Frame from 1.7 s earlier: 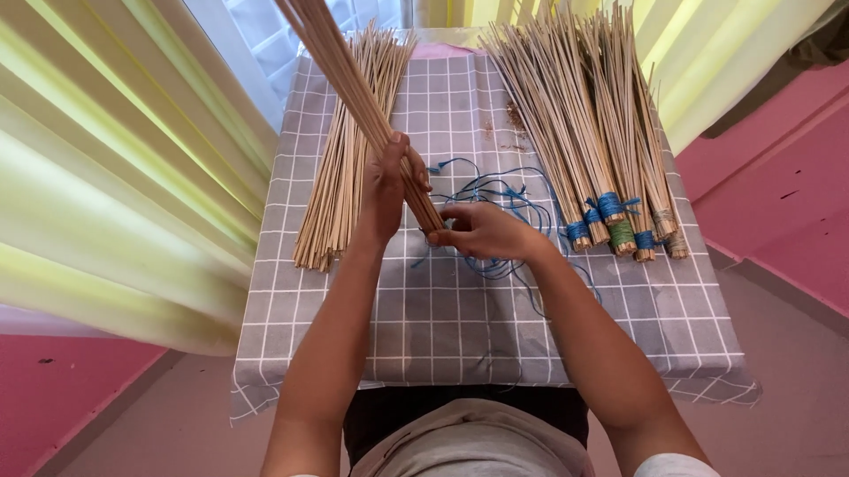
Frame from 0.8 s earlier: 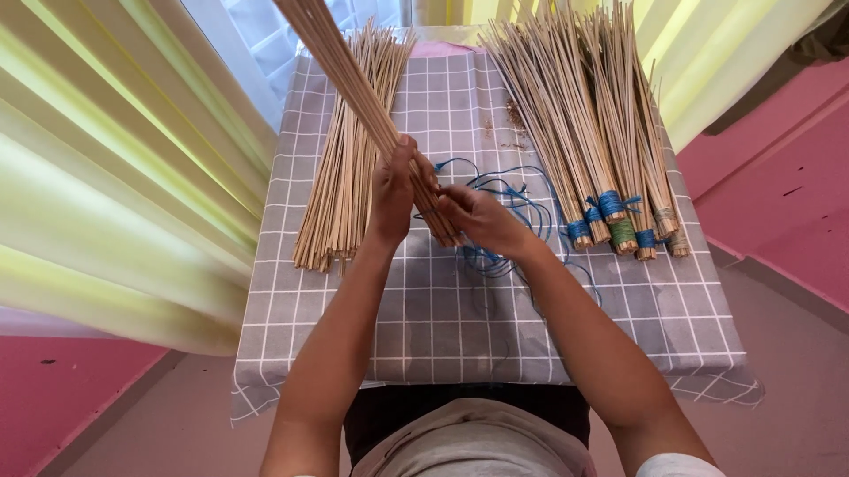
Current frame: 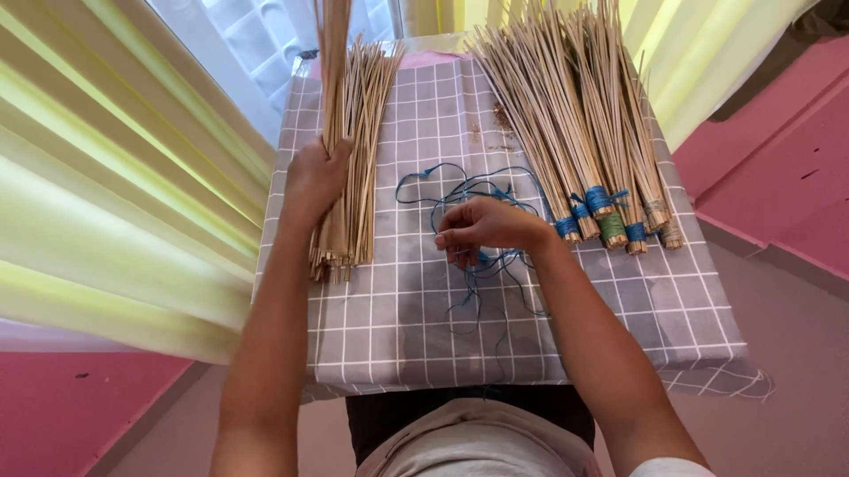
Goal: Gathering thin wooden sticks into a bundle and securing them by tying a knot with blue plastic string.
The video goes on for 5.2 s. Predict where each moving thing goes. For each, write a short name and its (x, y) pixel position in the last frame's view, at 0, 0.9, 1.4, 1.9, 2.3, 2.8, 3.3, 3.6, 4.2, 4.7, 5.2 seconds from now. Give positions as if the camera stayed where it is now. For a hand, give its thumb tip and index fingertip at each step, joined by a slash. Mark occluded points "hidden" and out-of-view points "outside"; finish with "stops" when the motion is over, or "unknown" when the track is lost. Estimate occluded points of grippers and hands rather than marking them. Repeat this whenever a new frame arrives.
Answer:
bundle of thin wooden sticks: (333, 106) (351, 134) hidden hidden hidden hidden hidden hidden hidden hidden hidden
left hand: (354, 137)/(339, 159) (354, 165)/(326, 157) (374, 172)/(327, 158) (406, 173)/(409, 143) (409, 174)/(407, 162) (388, 173)/(386, 160) (379, 170)/(379, 149) (406, 166)/(394, 141) (513, 419)/(484, 393) (465, 361)/(479, 362) (460, 185)/(483, 175)
right hand: (442, 239)/(437, 246) (442, 240)/(439, 247) (442, 241)/(439, 249) (442, 242)/(438, 248) (442, 197)/(437, 191) (450, 208)/(448, 211) (444, 205)/(440, 200) (450, 179)/(443, 176) (454, 178)/(447, 171) (468, 162)/(454, 162) (487, 146)/(483, 147)

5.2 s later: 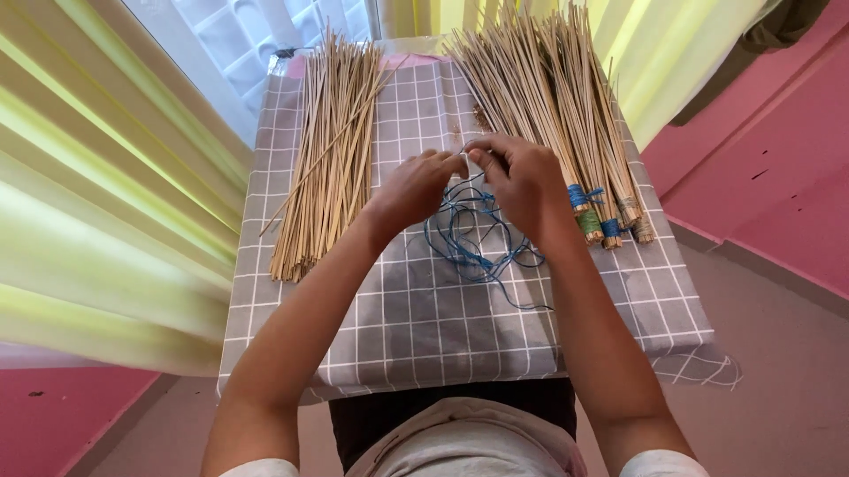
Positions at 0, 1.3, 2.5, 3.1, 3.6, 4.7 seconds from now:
bundle of thin wooden sticks with blue binding: (548, 117) (548, 117) (548, 117) (545, 116) (555, 117) (393, 76)
length of blue plastic string: (577, 196) (577, 196) hidden hidden hidden (431, 188)
left hand: (441, 185)/(463, 175) (309, 169)/(305, 168) (360, 163)/(359, 148) (395, 190)/(394, 180) (420, 180)/(422, 172) (420, 99)/(425, 104)
right hand: (469, 146)/(465, 147) (473, 248)/(465, 217) (560, 190)/(559, 188) (552, 175)/(579, 173) (563, 168)/(590, 164) (432, 148)/(430, 164)

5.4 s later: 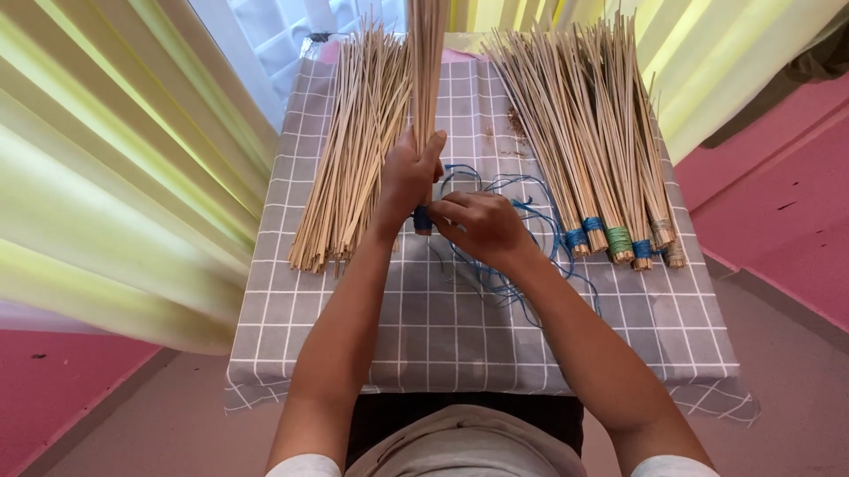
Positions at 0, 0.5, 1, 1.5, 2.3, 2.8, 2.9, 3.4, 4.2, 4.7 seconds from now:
pile of loose wooden sticks: (352, 154) (352, 154) (352, 154) (352, 154) (352, 154) (352, 154) (352, 154) (352, 154) (371, 147) (377, 148)
bundle of thin wooden sticks with blue binding: (424, 86) (405, 94) (375, 89) (385, 94) (396, 97) (393, 89) (381, 86) (343, 96) (360, 122) hidden
length of blue plastic string: (422, 217) (424, 217) (467, 196) (496, 194) (591, 351) stops
left hand: (446, 132)/(439, 150) (430, 127)/(434, 146) (415, 120)/(433, 138) (439, 131)/(447, 143) (449, 142)/(451, 145) (431, 114)/(435, 120) (414, 107)/(415, 121) (351, 155)/(333, 172) (374, 175)/(335, 145) (396, 164)/(362, 139)
right hand: (433, 212)/(431, 211) (436, 219)/(437, 212) (483, 200)/(476, 188) (508, 188)/(505, 177) (512, 162)/(495, 164) (503, 182)/(491, 175) (528, 151)/(509, 158) (514, 155)/(502, 171) (510, 160)/(501, 175) (510, 162)/(500, 177)

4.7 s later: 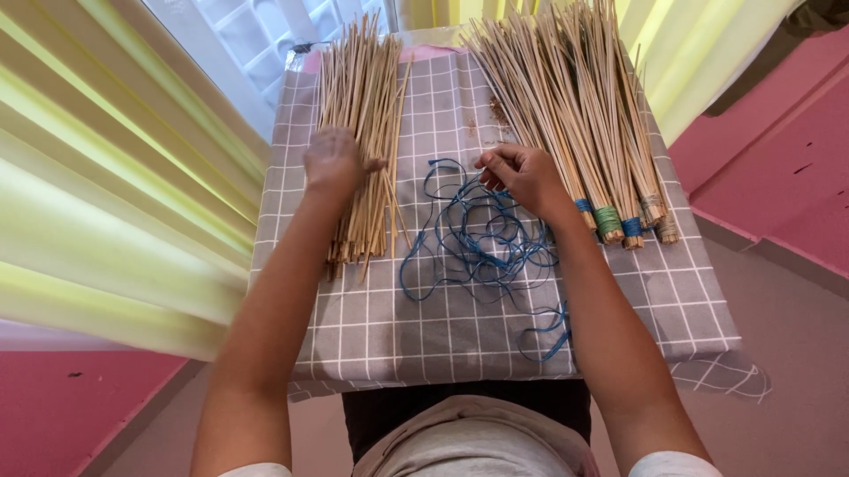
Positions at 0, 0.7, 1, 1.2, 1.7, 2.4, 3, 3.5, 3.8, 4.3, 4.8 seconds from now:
length of blue plastic string: (547, 330) (547, 330) (547, 330) (547, 330) (547, 330) (547, 330) (547, 330) (547, 330) (506, 357) (507, 270) hidden
left hand: (382, 164)/(347, 143) (405, 185)/(394, 164) (396, 183)/(387, 164) (394, 183)/(387, 165) (391, 183)/(383, 166) (387, 186)/(381, 166) (394, 185)/(387, 174) (407, 198)/(411, 175) (457, 258)/(469, 251) (492, 299)/(491, 300) (469, 192)/(469, 187)
right hand: (486, 151)/(479, 168) (457, 181)/(453, 187) (382, 269)/(369, 261) (370, 303)/(349, 287) (372, 291)/(361, 272) (385, 270)/(388, 252) (486, 172)/(496, 172) (552, 355)/(540, 341) (543, 395)/(534, 368) (548, 279)/(550, 268) (520, 229)/(521, 220)

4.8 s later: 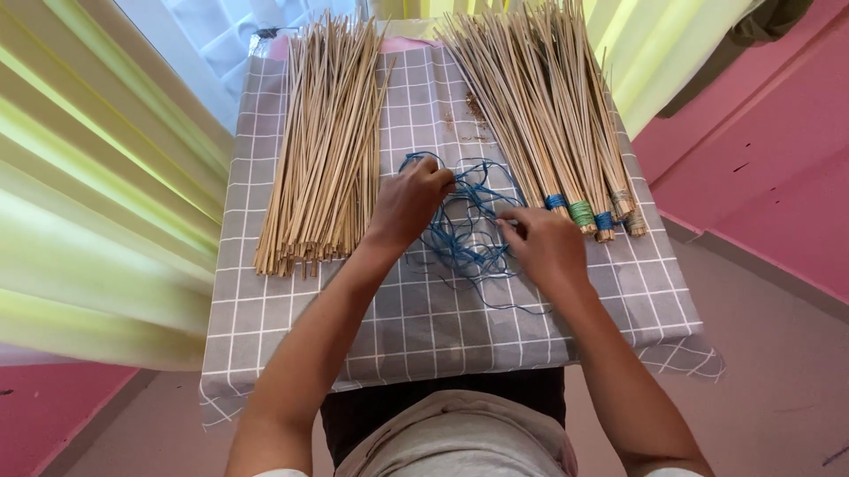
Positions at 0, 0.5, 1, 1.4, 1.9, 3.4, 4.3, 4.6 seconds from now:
bundle of thin wooden sticks with blue binding: (501, 122) (501, 122) (501, 122) (501, 122) (491, 114) (538, 100) (375, 115) (376, 120)
tangle of blue plastic string: (468, 223) (468, 216) (475, 222) (486, 225) (476, 228) stops
left hand: (450, 184)/(450, 180) (447, 184)/(447, 184) (456, 198)/(454, 196) (455, 187)/(452, 187) (447, 187)/(446, 187) (447, 189)/(446, 185) (424, 160)/(426, 179) (422, 157)/(426, 178)
right hand: (502, 222)/(503, 212) (502, 214)/(503, 210) (498, 219)/(497, 212) (531, 180)/(545, 179) (515, 175)/(544, 165) (572, 170)/(582, 157) (512, 141)/(529, 153) (516, 149)/(542, 141)

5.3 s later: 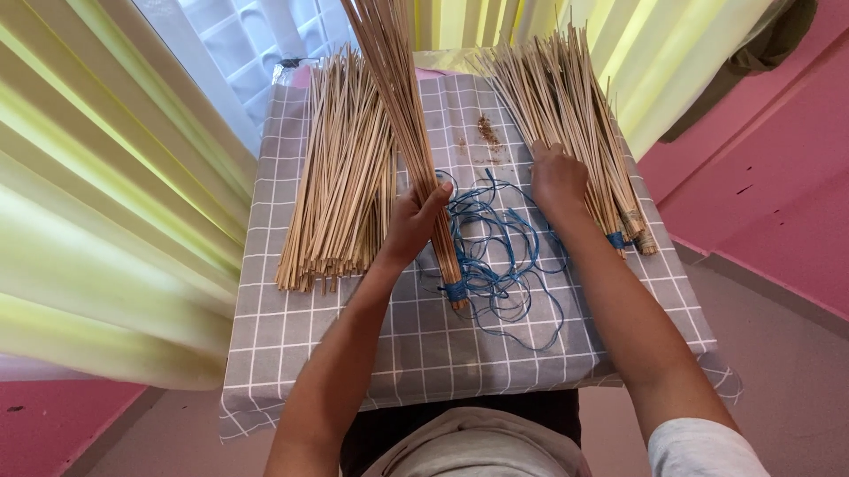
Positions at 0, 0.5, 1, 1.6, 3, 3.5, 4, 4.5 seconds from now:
bundle of thin wooden sticks with blue binding: (413, 146) (415, 144) (415, 126) (408, 94) (391, 97) (409, 101) (432, 108) (422, 108)
left hand: (447, 189)/(445, 207) (449, 189)/(448, 205) (445, 153)/(442, 176) (434, 150)/(444, 136) (413, 155)/(412, 142) (425, 161)/(419, 151) (437, 172)/(432, 155) (427, 168)/(426, 156)
right hand: (535, 171)/(541, 159) (529, 170)/(540, 163) (497, 160)/(503, 165) (433, 198)/(423, 211) (450, 192)/(439, 191) (430, 218)/(429, 215) (434, 229)/(435, 223) (433, 228)/(437, 222)

